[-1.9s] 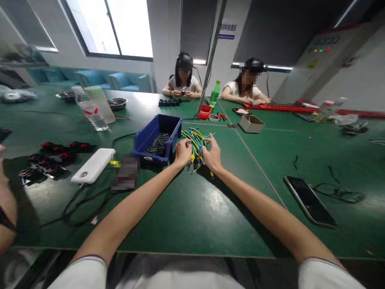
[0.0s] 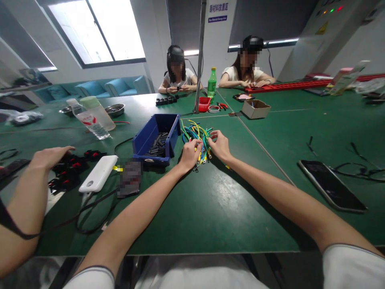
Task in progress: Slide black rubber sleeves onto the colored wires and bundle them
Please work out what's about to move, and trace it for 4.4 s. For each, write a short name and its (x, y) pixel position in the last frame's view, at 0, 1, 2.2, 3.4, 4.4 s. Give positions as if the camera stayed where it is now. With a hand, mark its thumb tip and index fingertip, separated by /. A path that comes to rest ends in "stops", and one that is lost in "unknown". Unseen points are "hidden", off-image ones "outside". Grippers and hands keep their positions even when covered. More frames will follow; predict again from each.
bundle of colored wires: (200, 140) (197, 139) (189, 137) (199, 140) (195, 139)
left hand: (202, 144)/(202, 144) (199, 149)/(200, 150) (199, 144)/(201, 140) (197, 147)/(202, 144) (205, 165)/(205, 153)
right hand: (209, 139)/(210, 135) (204, 139)/(204, 142) (199, 158)/(201, 156) (221, 141)/(222, 147) unknown

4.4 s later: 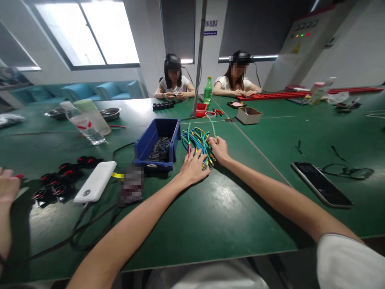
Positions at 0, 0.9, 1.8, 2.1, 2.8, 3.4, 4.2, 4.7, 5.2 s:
yellow-green wire with terminals: hidden (222, 137) (223, 130) (225, 129) (242, 137) (246, 147) (241, 148) (243, 152) (249, 154)
black rubber sleeve: hidden hidden hidden hidden (160, 145) (158, 148) (198, 177) (196, 176) (195, 177)
left hand: (209, 168)/(208, 157) (161, 140)/(165, 137) (163, 143)/(161, 143) (161, 145)/(160, 145) (163, 148)/(158, 148) (166, 147)/(164, 146) (202, 183)/(204, 179) (200, 178)/(201, 177) (201, 178)/(202, 175)

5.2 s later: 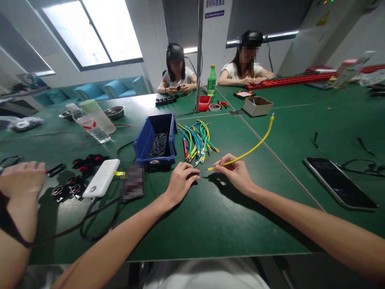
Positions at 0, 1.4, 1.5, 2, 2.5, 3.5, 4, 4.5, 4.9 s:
yellow-green wire with terminals: (251, 151) (257, 154) (250, 158) (250, 155) (243, 158) (253, 152) (252, 152) (248, 153) (247, 154)
black rubber sleeve: (194, 174) (198, 173) (197, 174) (197, 176) (201, 177) (206, 172) (207, 173) (206, 175) (205, 176)
left hand: (199, 176)/(201, 173) (205, 176)/(204, 172) (204, 176)/(204, 172) (206, 178)/(204, 175) (208, 181)/(207, 177) (203, 175)/(204, 173) (203, 177)/(205, 173) (200, 179)/(204, 178) (200, 180)/(203, 179)
right hand: (216, 166)/(222, 165) (214, 172)/(220, 170) (214, 172)/(220, 169) (213, 175)/(219, 170) (211, 178)/(216, 174) (213, 172)/(219, 168) (212, 172)/(218, 170) (211, 174)/(216, 172) (210, 176)/(215, 173)

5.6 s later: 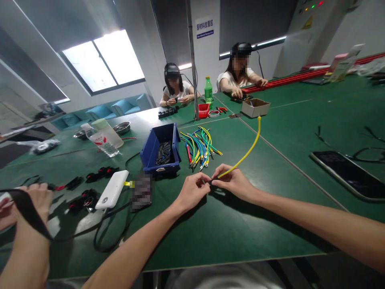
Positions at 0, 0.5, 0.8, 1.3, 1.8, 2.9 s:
yellow-green wire with terminals: (247, 154) (249, 153) (249, 152) (248, 147) (243, 146) (237, 145)
right hand: (213, 184)/(216, 178) (214, 183)/(218, 179) (213, 184)/(217, 180) (214, 180)/(217, 175) (214, 175)/(218, 168) (215, 176)/(218, 166)

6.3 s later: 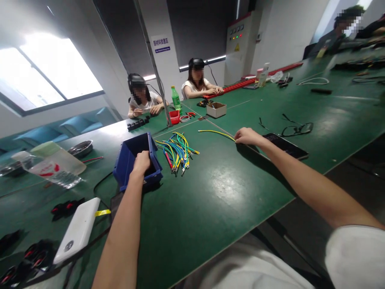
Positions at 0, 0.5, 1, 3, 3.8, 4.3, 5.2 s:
right hand: (237, 142)/(236, 141) (237, 143)/(236, 141) (229, 136)/(231, 136) (196, 153)/(192, 148) (194, 152)/(199, 152) stops

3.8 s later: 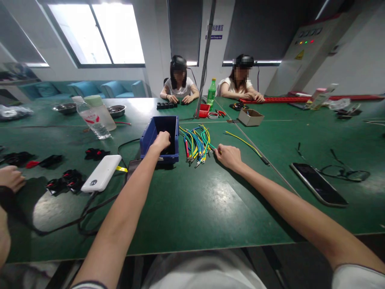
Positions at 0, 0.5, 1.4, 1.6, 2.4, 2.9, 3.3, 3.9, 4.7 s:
yellow-green wire with terminals: hidden hidden hidden hidden (207, 143) (223, 128) (228, 131) (233, 134) (228, 147)
black rubber sleeve: hidden hidden hidden hidden hidden (163, 122) (195, 159) (193, 172) (194, 173)
right hand: (216, 150)/(219, 152) (214, 150)/(219, 152) (213, 151)/(217, 151) (214, 152)/(218, 156) (216, 151)/(218, 155) (220, 142)/(220, 148) (217, 148)/(217, 149) (219, 151)/(220, 152) (211, 164)/(217, 159)

